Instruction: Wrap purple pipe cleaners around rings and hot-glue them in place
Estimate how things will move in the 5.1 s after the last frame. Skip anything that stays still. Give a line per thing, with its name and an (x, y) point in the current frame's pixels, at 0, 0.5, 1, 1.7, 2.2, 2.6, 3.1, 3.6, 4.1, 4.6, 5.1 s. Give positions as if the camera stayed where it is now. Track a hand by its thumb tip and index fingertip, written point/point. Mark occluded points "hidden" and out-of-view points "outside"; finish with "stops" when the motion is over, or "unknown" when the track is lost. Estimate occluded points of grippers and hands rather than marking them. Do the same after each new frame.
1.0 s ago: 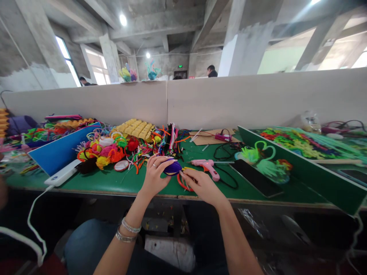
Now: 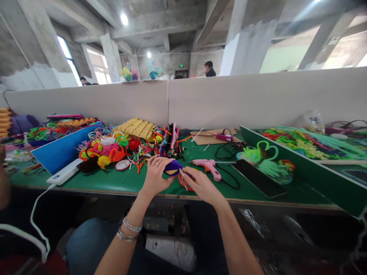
left hand: (176, 173)/(174, 161) (169, 170)/(175, 164) (173, 171)/(173, 161) (175, 174)/(174, 163) stops
right hand: (182, 173)/(183, 181) (181, 175)/(182, 184) (181, 174)/(181, 180) (181, 175)/(178, 180) (181, 174)/(181, 183) (181, 174)/(183, 183) (179, 176)/(181, 180) (180, 173)/(178, 175) (181, 172)/(179, 174) (182, 173)/(180, 176) (182, 173)/(180, 178)

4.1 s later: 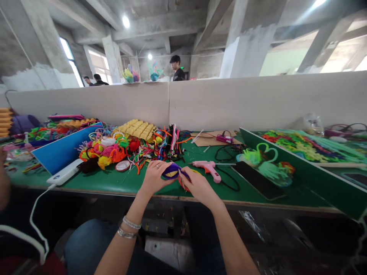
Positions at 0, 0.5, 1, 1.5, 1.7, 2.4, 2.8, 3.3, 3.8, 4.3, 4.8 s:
left hand: (176, 176)/(172, 164) (177, 179)/(173, 167) (175, 178)/(172, 166) (177, 179)/(174, 168) (178, 180)/(176, 169) (176, 179)/(175, 168) (176, 180)/(175, 167) (174, 179)/(176, 167) (178, 178)/(173, 165) (164, 161)/(171, 157) (167, 169)/(170, 161)
right hand: (181, 174)/(179, 175) (183, 174)/(180, 178) (182, 175)/(180, 179) (183, 178)/(180, 184) (183, 178)/(182, 186) (183, 176)/(184, 184) (180, 177)/(185, 180) (178, 178)/(183, 181) (179, 177)/(188, 180) (186, 174)/(190, 177) (188, 181)/(190, 171)

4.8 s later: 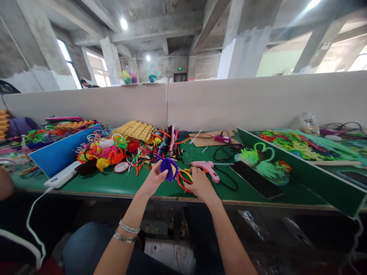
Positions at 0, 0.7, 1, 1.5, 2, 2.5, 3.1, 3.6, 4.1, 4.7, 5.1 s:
ring wrapped in purple pipe cleaner: (169, 170) (162, 165) (162, 163) (158, 162) (160, 164) (162, 166) (147, 163) (145, 163) (148, 160) (164, 168) (165, 169)
scissors with red and yellow handles: (183, 177) (182, 176) (187, 167) (185, 165) (181, 171) (181, 172) (164, 167) (162, 166) (176, 174) (178, 177) (178, 177)
left hand: (165, 170)/(168, 161) (158, 162)/(163, 159) (167, 164)/(164, 159) (166, 164)/(157, 155) (166, 168)/(161, 156) (169, 170)/(163, 159) (155, 166)/(149, 163) (153, 165)/(146, 161) (155, 163)/(149, 152) (168, 172)/(165, 158) (170, 173)/(166, 159)
right hand: (186, 182)/(189, 172) (188, 183)/(187, 176) (190, 175)/(192, 170) (182, 170)/(188, 163) (178, 178)/(184, 165) (178, 178)/(182, 165) (162, 171)/(165, 164) (160, 168)/(166, 165) (177, 176)/(180, 171) (172, 171)/(175, 176) (172, 171)/(174, 177)

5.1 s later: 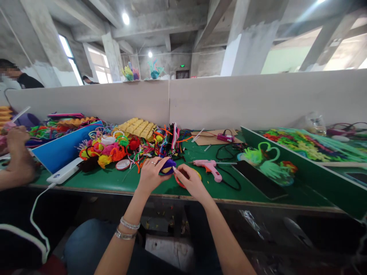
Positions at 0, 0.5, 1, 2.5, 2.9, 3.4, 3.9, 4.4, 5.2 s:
left hand: (172, 171)/(168, 158) (170, 171)/(169, 160) (170, 173)/(171, 161) (167, 171)/(166, 156) (172, 173)/(167, 158) (171, 163)/(169, 156) (168, 159)/(170, 157) (170, 168)/(166, 157) (174, 169)/(166, 158)
right hand: (174, 170)/(177, 175) (175, 171)/(180, 177) (179, 171)/(184, 174) (174, 176)/(174, 160) (176, 174)/(178, 160) (177, 173)/(179, 155) (174, 178)/(178, 157) (201, 164)/(207, 159) (208, 167)/(215, 168)

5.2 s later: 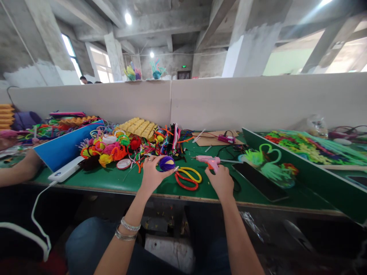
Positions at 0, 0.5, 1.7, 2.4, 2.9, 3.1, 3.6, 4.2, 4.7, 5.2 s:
pink hot glue gun: (211, 161) (214, 154) (199, 156) (200, 157) (204, 155) (207, 155) (208, 155) (215, 153) (213, 153) (208, 155)
left hand: (175, 169)/(167, 158) (175, 167)/(168, 158) (164, 156)/(173, 163) (166, 158)/(171, 164) (165, 158)/(171, 164) (165, 159)/(171, 161) (165, 158)/(172, 159) (155, 151)/(168, 160) (159, 159)/(166, 159) (176, 168)/(165, 154)
right hand: (209, 167)/(216, 169) (207, 161)/(215, 162) (195, 166)/(203, 159) (195, 167)/(205, 160) (197, 165)/(208, 158) (200, 165)/(210, 158) (200, 164)/(210, 158) (205, 163)/(215, 160) (203, 164)/(214, 159) (200, 165)/(210, 159)

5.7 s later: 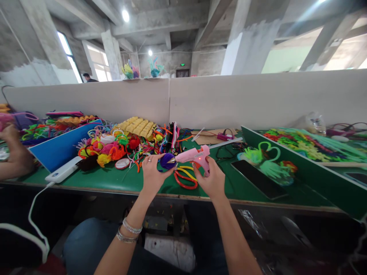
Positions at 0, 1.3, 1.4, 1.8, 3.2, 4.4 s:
ring wrapped in purple pipe cleaner: (167, 161) (167, 161) (167, 161) (167, 160) (168, 160) (156, 154)
pink hot glue gun: (197, 156) (196, 156) (197, 156) (198, 156) (203, 155) (211, 155)
left hand: (175, 167)/(166, 156) (173, 166)/(163, 156) (173, 165)/(163, 156) (174, 165)/(163, 156) (175, 166)/(164, 155) (161, 157)/(151, 152)
right hand: (194, 165)/(201, 158) (197, 165)/(202, 158) (197, 164)/(202, 157) (198, 164)/(204, 157) (202, 162)/(207, 158) (207, 162)/(216, 157)

